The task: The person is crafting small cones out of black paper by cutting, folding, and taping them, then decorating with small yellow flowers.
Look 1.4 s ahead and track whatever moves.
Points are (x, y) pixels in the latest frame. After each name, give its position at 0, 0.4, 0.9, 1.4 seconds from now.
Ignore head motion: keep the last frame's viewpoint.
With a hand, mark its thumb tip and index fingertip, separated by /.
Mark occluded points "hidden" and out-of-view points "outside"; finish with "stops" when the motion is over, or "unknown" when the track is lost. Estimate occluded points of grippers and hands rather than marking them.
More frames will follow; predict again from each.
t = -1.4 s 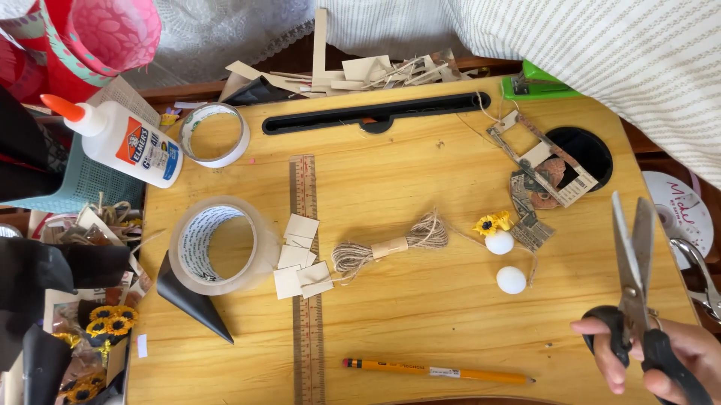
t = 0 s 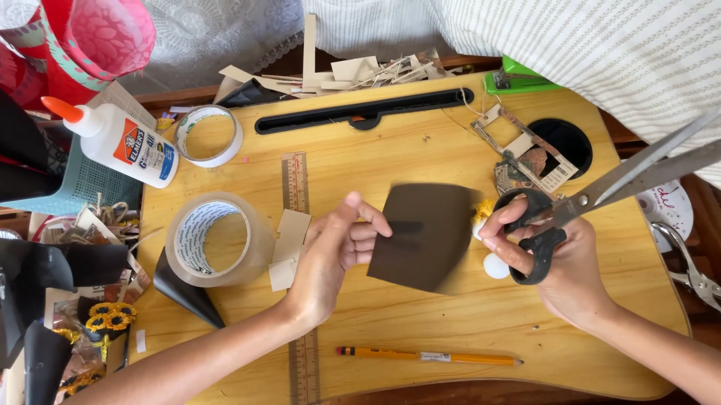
black-handled scissors: (582, 201) (541, 188) (557, 205) (521, 277)
black paper sheet: (424, 237) (424, 219) (419, 229) (408, 190)
left hand: (349, 198)/(383, 237) (396, 245)/(401, 220) (427, 253)/(434, 226) (424, 240)/(407, 172)
right hand: (490, 240)/(503, 226) (471, 260)/(482, 266) (473, 253)/(486, 239) (523, 357)/(467, 291)

